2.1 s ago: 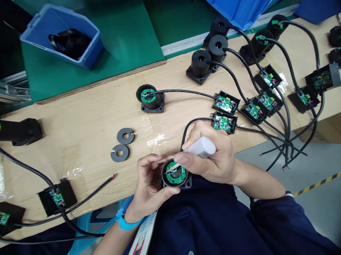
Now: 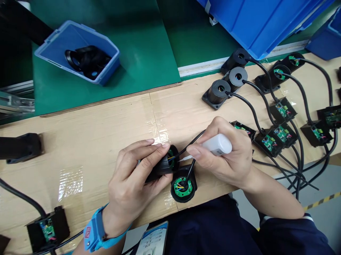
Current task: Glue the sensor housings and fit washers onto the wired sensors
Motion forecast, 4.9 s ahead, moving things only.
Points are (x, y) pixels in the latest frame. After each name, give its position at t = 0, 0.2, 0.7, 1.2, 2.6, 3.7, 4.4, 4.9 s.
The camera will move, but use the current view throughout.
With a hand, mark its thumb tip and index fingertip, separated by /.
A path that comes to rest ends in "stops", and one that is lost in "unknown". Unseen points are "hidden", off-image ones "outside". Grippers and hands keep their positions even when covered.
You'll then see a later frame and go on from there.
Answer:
white glue bottle with long nozzle: (214, 146) (215, 147) (226, 130) (206, 133) (168, 55) (186, 112) (148, 51) (148, 51)
black sensor housing wired to circuit box: (163, 161) (163, 162) (169, 154) (172, 154) (172, 146) stops
dark gray slotted washer: (126, 178) (126, 178) (126, 178) (126, 178) (126, 178) (119, 193) (127, 196) (139, 197)
left hand: (170, 165)/(173, 146) (171, 165)/(173, 145) (176, 163)/(168, 138) (179, 167)/(169, 139) (102, 207)/(106, 201) (139, 197)/(121, 204) (142, 202)/(126, 207) unknown
right hand: (181, 152)/(202, 152) (181, 150)/(201, 151) (216, 119)/(221, 135) (181, 130)/(201, 140) (154, 65)/(159, 52) (190, 118)/(181, 118) (147, 59)/(145, 30) (246, 139)/(250, 153)

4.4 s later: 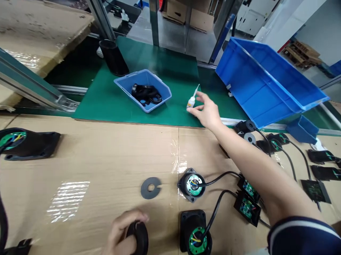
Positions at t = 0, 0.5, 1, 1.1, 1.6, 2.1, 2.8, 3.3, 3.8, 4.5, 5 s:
black sensor housing wired to circuit box: (195, 234) (195, 234) (195, 234) (195, 234) (194, 226) (193, 228) (195, 227) (190, 226) stops
dark gray slotted washer: (137, 238) (151, 242) (165, 246) (168, 247) (186, 245) (197, 243) (203, 236) (197, 234) stops
right hand: (190, 108)/(196, 93) (262, 196)/(265, 210) (231, 212)/(235, 220) (226, 214)/(233, 219) (225, 225)/(238, 225) (226, 224)/(239, 227) (225, 224)/(239, 226) (209, 238)/(221, 238) (207, 239)/(218, 233) (207, 237)/(218, 232) (204, 245)/(216, 233)

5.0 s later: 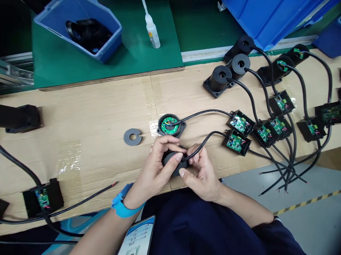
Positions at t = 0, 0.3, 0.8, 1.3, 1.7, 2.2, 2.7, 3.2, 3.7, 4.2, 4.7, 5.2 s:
black sensor housing wired to circuit box: (171, 126) (171, 126) (171, 126) (171, 126) (171, 126) (171, 126) (171, 126) (171, 126) (164, 137) (165, 139) (167, 141) (164, 140)
dark gray slotted washer: (133, 137) (133, 137) (133, 137) (133, 138) (142, 114) (156, 119) (153, 119) (156, 138) (162, 137) (165, 139) (164, 140) (161, 138)
left hand: (180, 155)/(179, 142) (174, 155)/(179, 143) (173, 160)/(176, 148) (137, 143)/(130, 123) (143, 121)/(136, 97) (158, 124)/(142, 100) (151, 124)/(134, 96) (150, 146)/(154, 112) (160, 141)/(163, 116) (154, 143)/(168, 127) (162, 128)/(174, 112) (166, 133)/(172, 113)
right hand: (181, 171)/(192, 163) (183, 168)/(193, 163) (183, 168)/(194, 164) (183, 168)/(192, 164) (185, 171)/(197, 168) (182, 168)/(169, 142) (178, 169)/(171, 128) (177, 167)/(172, 128) (176, 167)/(173, 130) (161, 173)/(161, 146) (162, 164)/(160, 146) (162, 164)/(161, 148)

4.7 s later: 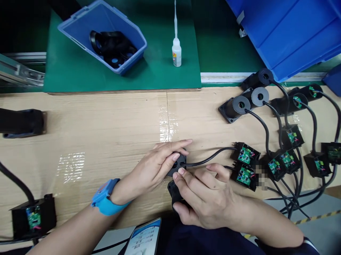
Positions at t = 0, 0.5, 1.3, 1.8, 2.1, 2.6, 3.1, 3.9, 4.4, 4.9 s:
black sensor housing wired to circuit box: (177, 164) (173, 162) (176, 161) (177, 162) (173, 160) (173, 161) (173, 160) (175, 170) (180, 156) (175, 157)
left hand: (179, 157)/(192, 141) (182, 162)/(190, 141) (185, 156)/(191, 142) (170, 171)/(180, 168) (166, 173)/(181, 170) (165, 167)/(187, 170) (171, 167)/(190, 168) (172, 187)/(187, 176) (182, 177)/(184, 167) (175, 182)/(186, 170)
right hand: (178, 200)/(175, 177) (178, 200)/(176, 179) (180, 198)/(178, 177) (185, 196)/(179, 183) (183, 206)/(174, 194) (214, 222)/(211, 220) (213, 217)/(210, 209) (217, 248)/(207, 227) unknown

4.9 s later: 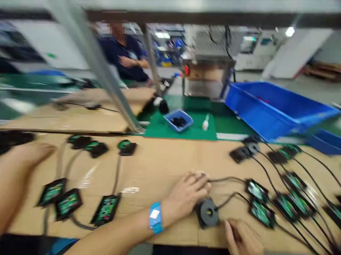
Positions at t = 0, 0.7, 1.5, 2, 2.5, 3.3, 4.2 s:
left hand: (203, 198)/(211, 190) (198, 194)/(210, 189) (205, 201)/(211, 187) (206, 201)/(212, 187) (206, 203)/(215, 184) (206, 202)/(216, 181) (204, 202)/(207, 191)
right hand: (228, 227)/(226, 228) (228, 228)/(226, 226) (218, 239)/(217, 218) (233, 223)/(232, 220) (226, 226)/(236, 233) (228, 223)/(234, 233) (233, 215)/(234, 221)

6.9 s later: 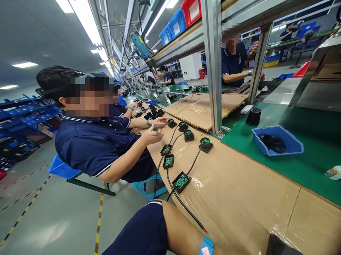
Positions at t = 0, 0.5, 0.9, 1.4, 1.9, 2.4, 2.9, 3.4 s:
black sensor housing wired to circuit box: (282, 247) (282, 247) (282, 247) (282, 247) outside outside outside outside
left hand: (214, 184)/(210, 167) outside outside outside outside outside outside outside

